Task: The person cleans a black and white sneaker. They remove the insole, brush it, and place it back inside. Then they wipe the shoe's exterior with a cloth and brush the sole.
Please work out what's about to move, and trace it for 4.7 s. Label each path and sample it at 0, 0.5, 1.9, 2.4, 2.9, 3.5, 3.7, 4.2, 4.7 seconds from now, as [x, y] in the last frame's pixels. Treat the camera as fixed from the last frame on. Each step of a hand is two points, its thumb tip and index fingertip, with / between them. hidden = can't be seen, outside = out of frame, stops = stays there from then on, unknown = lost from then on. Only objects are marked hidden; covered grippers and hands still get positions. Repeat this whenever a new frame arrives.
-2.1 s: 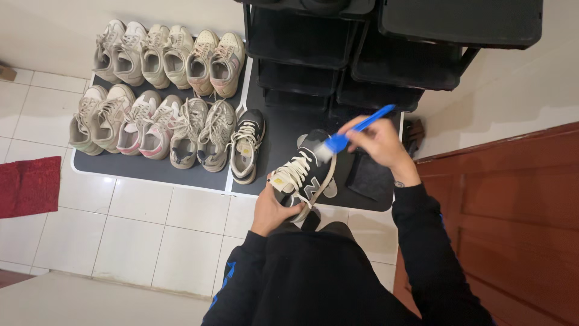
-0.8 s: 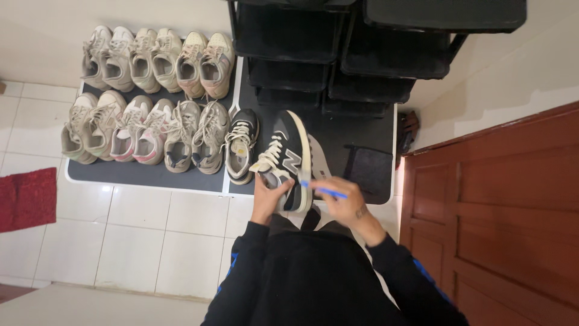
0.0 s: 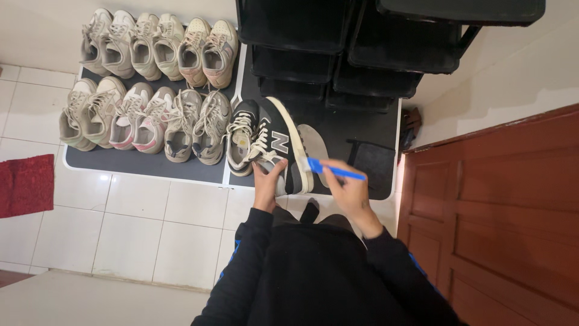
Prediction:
black and white sneaker: [280, 147] [281, 143] [292, 146] [291, 145] [300, 149] [304, 152] [303, 146] [299, 140] [272, 131]
blue brush: [332, 169] [337, 179] [342, 157] [352, 177] [352, 184] [351, 169] [356, 160] [363, 108] [361, 155]
left hand: [284, 162]/[266, 148] [286, 157]/[265, 145] [298, 164]/[276, 148] [295, 164]/[276, 146] [303, 168]/[283, 148] [315, 183]/[281, 155] [308, 182]/[279, 149] [300, 172]/[276, 141] [288, 147]/[255, 132]
right hand: [326, 171]/[323, 163] [328, 176]/[327, 171] [335, 153]/[334, 145] [341, 173]/[338, 169] [343, 182]/[342, 185] [344, 170]/[337, 160] [348, 161]/[342, 152] [358, 106]/[357, 100] [362, 152]/[357, 151]

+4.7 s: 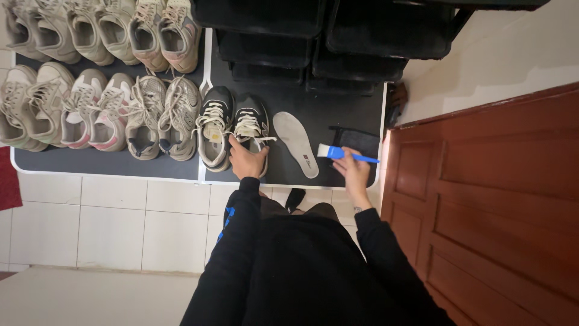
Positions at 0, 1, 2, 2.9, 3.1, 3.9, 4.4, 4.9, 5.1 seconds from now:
blue brush: [347, 155] [369, 163] [321, 142] [313, 167] [293, 209] [375, 179] [337, 192] [359, 138] [321, 182]
gray insole: [296, 144] [305, 149] [295, 182] [278, 173] [273, 165] [303, 163] [302, 163] [313, 171] [301, 164]
left hand: [268, 150]/[230, 135] [306, 149]/[298, 145] [278, 157]/[309, 161] [266, 145]/[297, 154] [261, 140]/[292, 150] [302, 150]/[299, 136] [291, 143]/[311, 140] [291, 152]/[319, 152] [282, 146]/[312, 156]
right hand: [348, 152]/[343, 150] [362, 159]/[359, 152] [308, 147]/[300, 134] [305, 158]/[297, 147] [278, 217]/[269, 208] [360, 171]/[358, 158] [321, 183]/[317, 173] [347, 129]/[343, 117] [312, 178]/[303, 169]

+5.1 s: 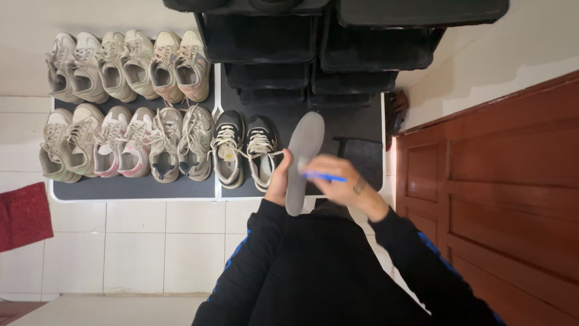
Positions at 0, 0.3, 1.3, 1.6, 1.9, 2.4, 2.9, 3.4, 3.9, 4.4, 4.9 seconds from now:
blue brush: [322, 176] [316, 164] [320, 166] [335, 129] [330, 125] [354, 139] [334, 182] [307, 169] [302, 180] [316, 174] [312, 205]
gray insole: [303, 162] [299, 164] [286, 165] [286, 170] [289, 176] [282, 179] [283, 179] [283, 197] [279, 184] [287, 169] [282, 156]
left hand: [285, 149]/[313, 156] [281, 148]/[305, 151] [266, 153]/[290, 150] [269, 162]/[287, 157] [275, 168]/[294, 162] [265, 168]/[289, 164] [283, 172]/[279, 155] [267, 173]/[297, 174] [260, 161]/[291, 161] [267, 147]/[300, 143] [258, 140]/[289, 130]
right hand: [314, 173]/[304, 166] [304, 161]/[296, 152] [303, 165]/[298, 159] [321, 129]/[319, 118] [320, 124]/[317, 116] [335, 136]/[334, 127] [319, 180]/[314, 172] [299, 161]/[292, 152] [293, 175]/[288, 168] [299, 177]/[293, 168] [301, 204]/[293, 200]

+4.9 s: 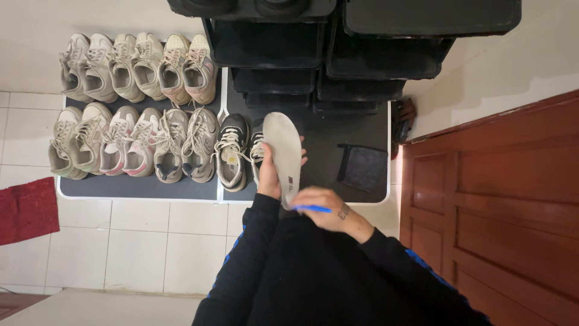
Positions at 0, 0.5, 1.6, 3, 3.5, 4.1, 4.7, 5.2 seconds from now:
black and white sneaker: [258, 150] [258, 150] [260, 144] [288, 151] [286, 149] [282, 150] stops
blue brush: [309, 208] [329, 149] [316, 135] stops
gray insole: [284, 159] [271, 187] [289, 170] [312, 172] [304, 174] [291, 163] [284, 163] [292, 165]
left hand: [262, 143]/[293, 135] [268, 176]/[268, 168] [256, 157]/[253, 151] [286, 168]/[291, 153] [286, 166]/[285, 158] [282, 160]/[282, 146] [279, 161]/[279, 151] [280, 158]/[278, 153]
right hand: [299, 208]/[292, 203] [321, 152]/[321, 152] [281, 184]/[294, 163] [305, 189]/[329, 165] [302, 190]/[318, 177] [291, 169]/[299, 167] [278, 174]/[292, 147] [289, 176]/[303, 164]

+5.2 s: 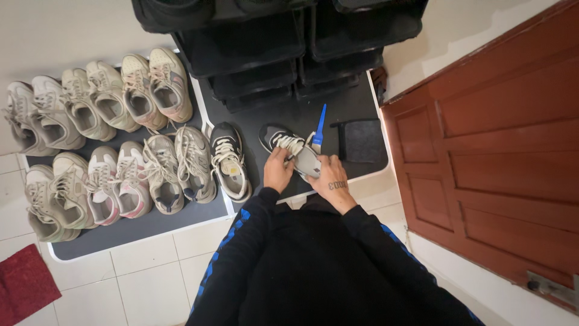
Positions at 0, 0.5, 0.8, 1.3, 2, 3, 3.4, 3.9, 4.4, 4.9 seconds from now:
black and white sneaker: [289, 149] [290, 147] [286, 144] [294, 148] [291, 146] [290, 147] [296, 149] [297, 150] [299, 149] [302, 155]
left hand: [293, 159]/[290, 155] [293, 159]/[290, 155] [292, 160]/[291, 154] [296, 158]/[293, 154] [295, 160]/[294, 155] [295, 158]/[292, 156] [294, 159]/[292, 155] [294, 161]/[294, 156] [300, 163]/[298, 156] [273, 165]/[273, 150]
right hand: [308, 175]/[318, 157] [307, 164]/[312, 157] [297, 158]/[303, 149] [302, 173]/[320, 160] [310, 158]/[312, 149] [305, 164]/[308, 160] [313, 177]/[313, 177] [314, 187]/[318, 179] [312, 185]/[304, 165] [327, 183]/[318, 176]

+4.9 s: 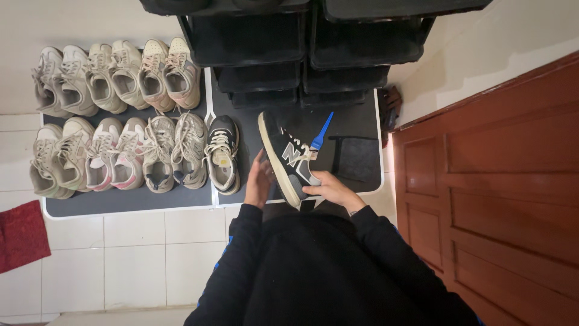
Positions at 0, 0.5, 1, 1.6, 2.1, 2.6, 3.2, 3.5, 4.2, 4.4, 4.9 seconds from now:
black and white sneaker: [286, 158] [289, 164] [282, 166] [279, 168] [275, 170] [279, 171] [290, 169] [279, 171] [271, 181] [276, 186] [274, 194]
dark gray and yellow cloth: [356, 158] [356, 158] [362, 154] [369, 152] [353, 156] [361, 152] [350, 165] [314, 157] [322, 149] [293, 136] [296, 112]
left hand: [256, 163]/[261, 150] [266, 165]/[268, 152] [256, 168]/[259, 154] [255, 169]/[259, 155] [249, 172]/[254, 158] [254, 174]/[254, 161] [272, 168]/[262, 154] [276, 169]/[257, 155] [251, 174]/[246, 153] [254, 178]/[254, 152] [257, 182]/[262, 158]
right hand: [304, 190]/[298, 182] [331, 168]/[327, 161] [374, 149]/[365, 144] [375, 146]/[381, 140] [348, 157]/[353, 149] [361, 147]/[376, 143] [354, 159]/[352, 148] [303, 152]/[322, 137] [306, 134]/[320, 116] [278, 161]/[271, 144] [278, 134]/[281, 118]

